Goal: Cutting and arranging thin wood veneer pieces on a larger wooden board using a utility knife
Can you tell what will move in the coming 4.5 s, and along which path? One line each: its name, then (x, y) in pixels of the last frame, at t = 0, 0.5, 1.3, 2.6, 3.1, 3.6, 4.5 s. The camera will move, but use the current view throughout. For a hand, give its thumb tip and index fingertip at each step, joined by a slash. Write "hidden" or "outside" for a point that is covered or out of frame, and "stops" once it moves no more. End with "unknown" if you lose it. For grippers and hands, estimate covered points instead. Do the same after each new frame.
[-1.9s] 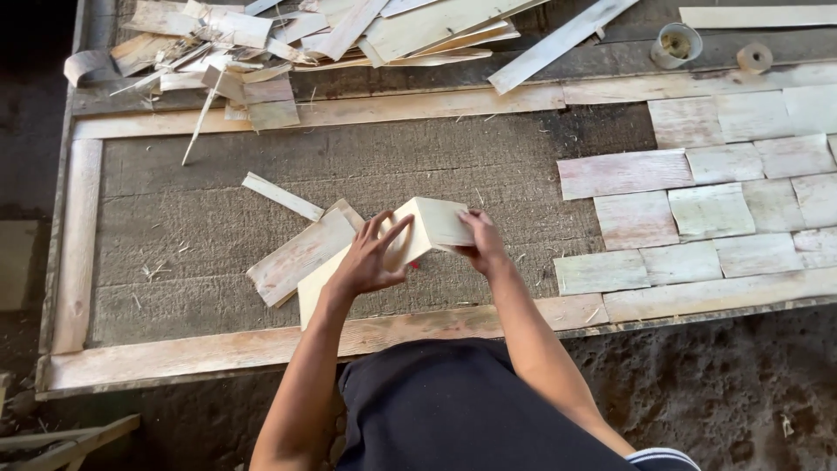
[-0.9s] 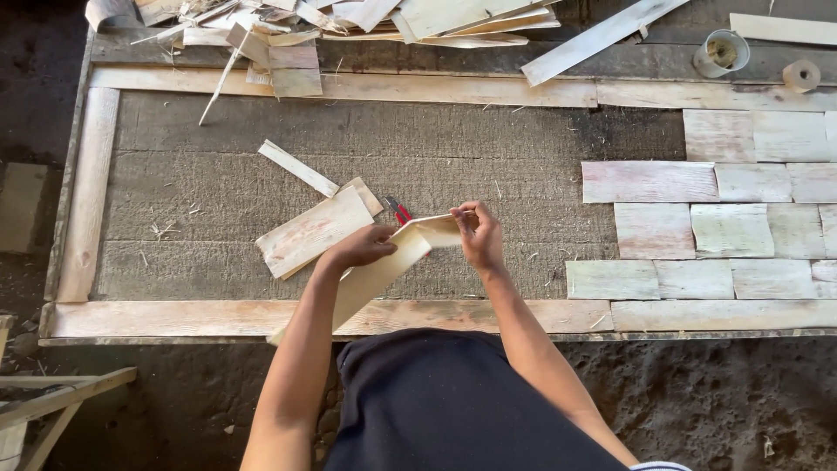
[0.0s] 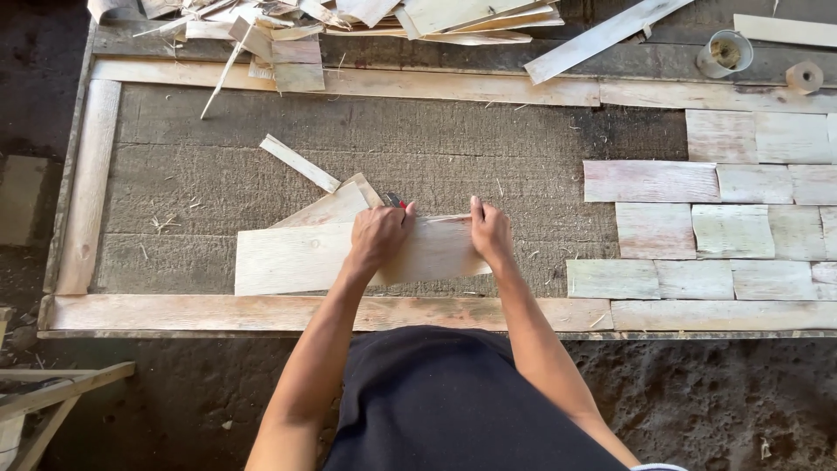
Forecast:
large pale veneer sheet: (337, 256) (361, 262) (343, 259) (328, 262) (339, 267) (307, 296) (247, 294)
small square veneer offcut: hidden hidden (465, 272) (468, 282) (454, 280) (447, 294) (409, 255)
left hand: (414, 208)/(396, 235) (422, 196)/(409, 228) (419, 214)/(400, 237) (420, 227)/(400, 250) (423, 235)/(405, 257) (372, 226)/(369, 256) (309, 222)/(306, 250)
right hand: (468, 202)/(469, 227) (453, 204)/(449, 237) (434, 218)/(433, 230) (432, 236)/(426, 235) (429, 232)/(432, 238) (439, 261)/(439, 257) (423, 224)/(425, 229)

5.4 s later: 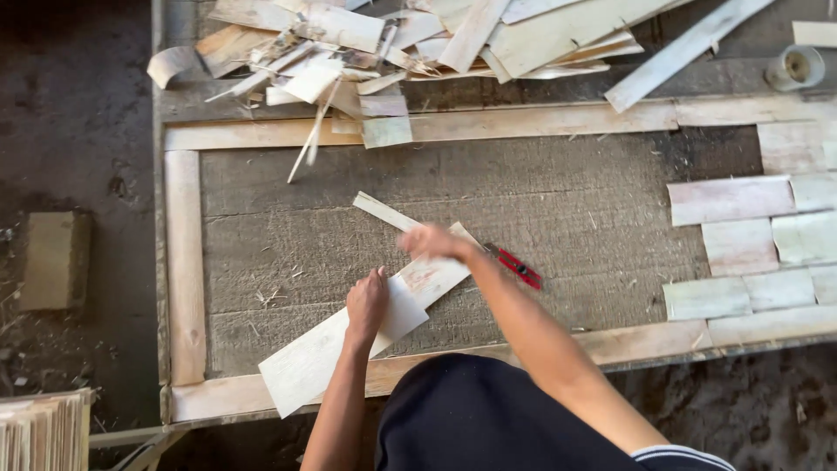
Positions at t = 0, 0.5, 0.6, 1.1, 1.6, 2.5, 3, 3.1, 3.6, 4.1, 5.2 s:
large pale veneer sheet: (337, 345) (408, 338) (416, 335) (433, 330) (457, 340) (554, 338) (569, 310) (570, 307) (567, 309) (585, 312) (594, 310)
red utility knife: (517, 267) (517, 267) (517, 267) (517, 267) (517, 267) (513, 248) (493, 243) stops
pink-stained veneer piece: (429, 277) (428, 270) (429, 269) (396, 235) (402, 249) stops
tan veneer piece: (463, 235) (463, 235) (463, 235) (436, 260) (419, 263) (399, 248) stops
left hand: (383, 270)/(380, 287) (433, 305)/(410, 256) (433, 304)/(410, 255) (443, 272)/(426, 228) (444, 276)/(445, 235) (495, 261)/(490, 252) (514, 307)/(501, 296) (513, 314)/(499, 302) (512, 322)/(501, 307) (521, 321)/(514, 308) (539, 333)/(527, 309)
right hand: (410, 254)/(403, 246) (459, 322)/(460, 322) (469, 321)/(469, 320) (491, 329)/(495, 331) (509, 337)/(510, 339) (615, 334)/(606, 340) (631, 308)/(626, 309) (629, 308)/(626, 306) (635, 316)/(631, 307) (661, 317)/(652, 309) (668, 316)/(660, 309)

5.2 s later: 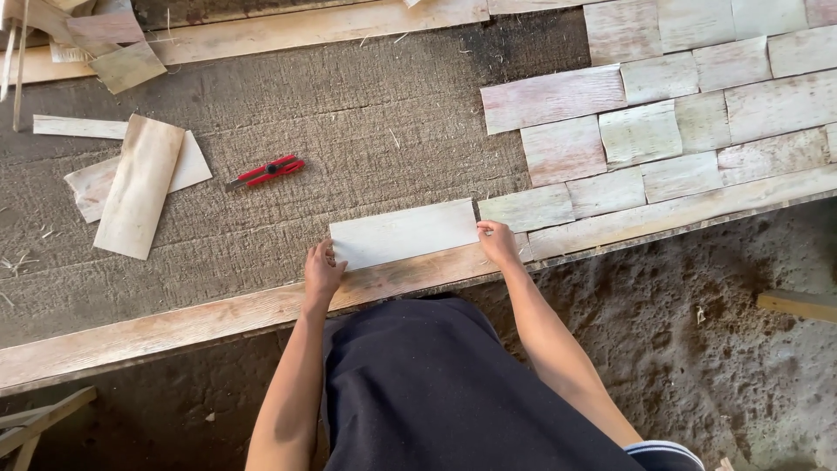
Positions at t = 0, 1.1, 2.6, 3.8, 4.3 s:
large pale veneer sheet: (403, 234) (406, 233) (407, 234) (405, 232) (395, 216)
left hand: (346, 265)/(332, 242) (345, 266)/(335, 241) (346, 267)/(334, 243) (344, 259)/(338, 250) (319, 238)/(316, 228)
right hand: (478, 231)/(475, 226) (480, 231)/(477, 226) (496, 231)/(517, 208) (469, 235)/(469, 226) (467, 212)/(474, 201)

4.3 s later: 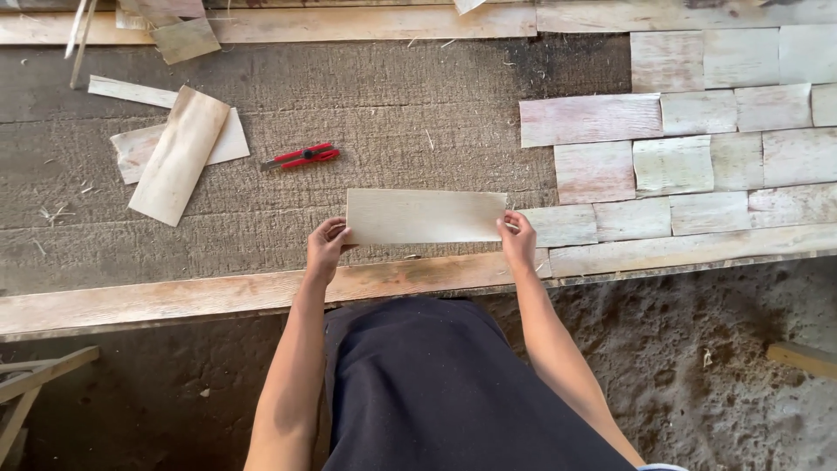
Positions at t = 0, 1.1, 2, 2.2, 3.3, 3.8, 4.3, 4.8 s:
large pale veneer sheet: (425, 216) (216, 175) (213, 146) (233, 128) (295, 89) (259, 72) (238, 58) (246, 75)
red utility knife: (303, 157) (303, 157) (305, 177) (314, 176) (369, 133) (343, 161) (321, 182) (327, 182)
left hand: (349, 228)/(347, 218) (260, 200)/(249, 199) (222, 175)/(195, 159) (239, 169)/(206, 142) (308, 199)/(304, 180) (309, 185)/(304, 172) (296, 175)/(295, 161) (287, 170)/(288, 164)
right hand: (496, 222)/(504, 212) (333, 213)/(332, 195) (299, 187)/(304, 182) (291, 181)/(301, 179) (333, 158)/(346, 153) (328, 162)/(326, 182) (299, 185)/(326, 207) (307, 184)/(337, 204)

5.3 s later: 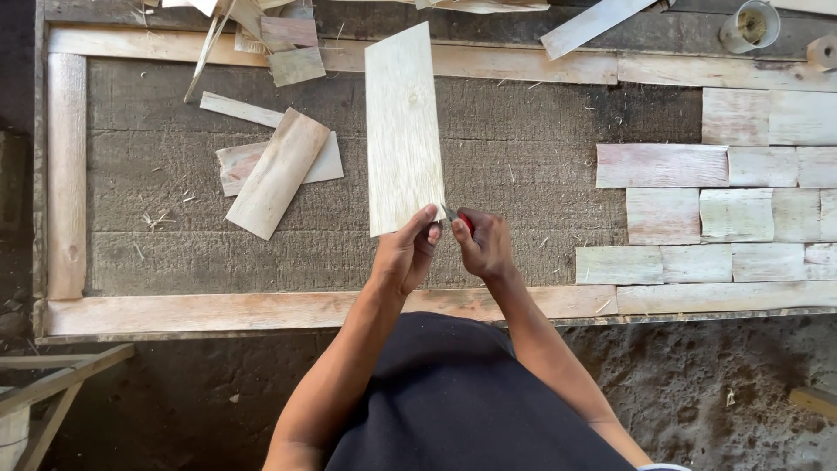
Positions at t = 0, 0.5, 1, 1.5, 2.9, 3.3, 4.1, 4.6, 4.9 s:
large pale veneer sheet: (404, 131) (396, 132) (397, 132) (403, 136) (420, 152) (417, 182) (373, 160) (394, 199) (394, 202)
red utility knife: (463, 221) (458, 212) (461, 204) (461, 197) (469, 196) (463, 214) (465, 264) (464, 207) (440, 199)
left hand: (434, 208)/(434, 218) (435, 209)/(432, 224) (437, 202)/(436, 216) (444, 205)/(444, 221) (395, 252)/(409, 214) (387, 199)/(386, 186) (363, 186)/(349, 170) (391, 221)/(369, 204) (386, 215)/(382, 192)
right hand: (450, 220)/(466, 242) (449, 204)/(459, 230) (451, 197)/(461, 221) (456, 190)/(463, 216) (464, 199)/(470, 209) (455, 218)/(464, 226) (448, 264)/(461, 270) (455, 220)/(458, 221) (438, 214)/(443, 211)

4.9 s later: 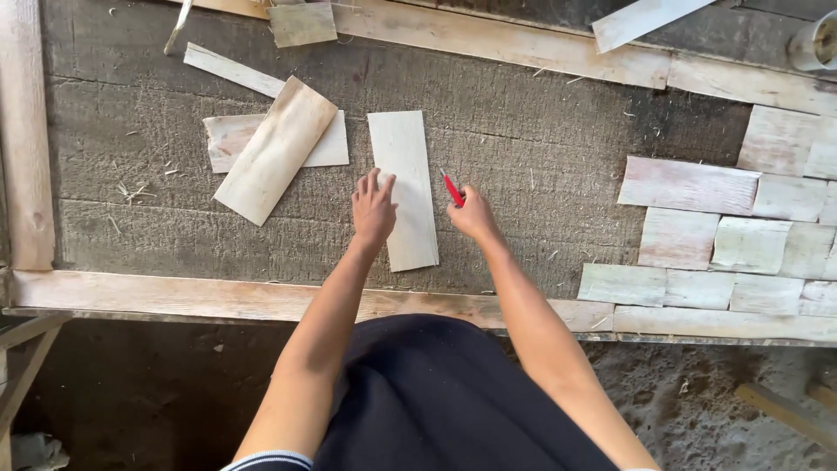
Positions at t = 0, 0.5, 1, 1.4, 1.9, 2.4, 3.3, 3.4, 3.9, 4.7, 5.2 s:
red utility knife: (454, 192) (448, 197) (428, 127) (421, 124) (421, 127) (422, 141) (447, 183) (449, 187) (462, 209) (429, 120) (430, 121)
left hand: (394, 205)/(392, 179) (400, 205)/(394, 185) (407, 174)/(406, 133) (408, 176)/(406, 134) (408, 176)/(406, 134) (409, 178)/(406, 134) (404, 174)/(406, 129) (398, 170)/(407, 129) (406, 159)/(407, 134) (410, 163)/(406, 135) (410, 165)/(407, 136)
right hand: (450, 210)/(455, 205) (437, 205)/(447, 203) (424, 148)/(430, 118) (419, 141)/(423, 109) (418, 149)/(421, 115) (417, 162)/(420, 128) (427, 198)/(435, 166) (430, 210)/(437, 177) (461, 224)/(470, 206) (432, 135)/(431, 103) (432, 140)/(431, 108)

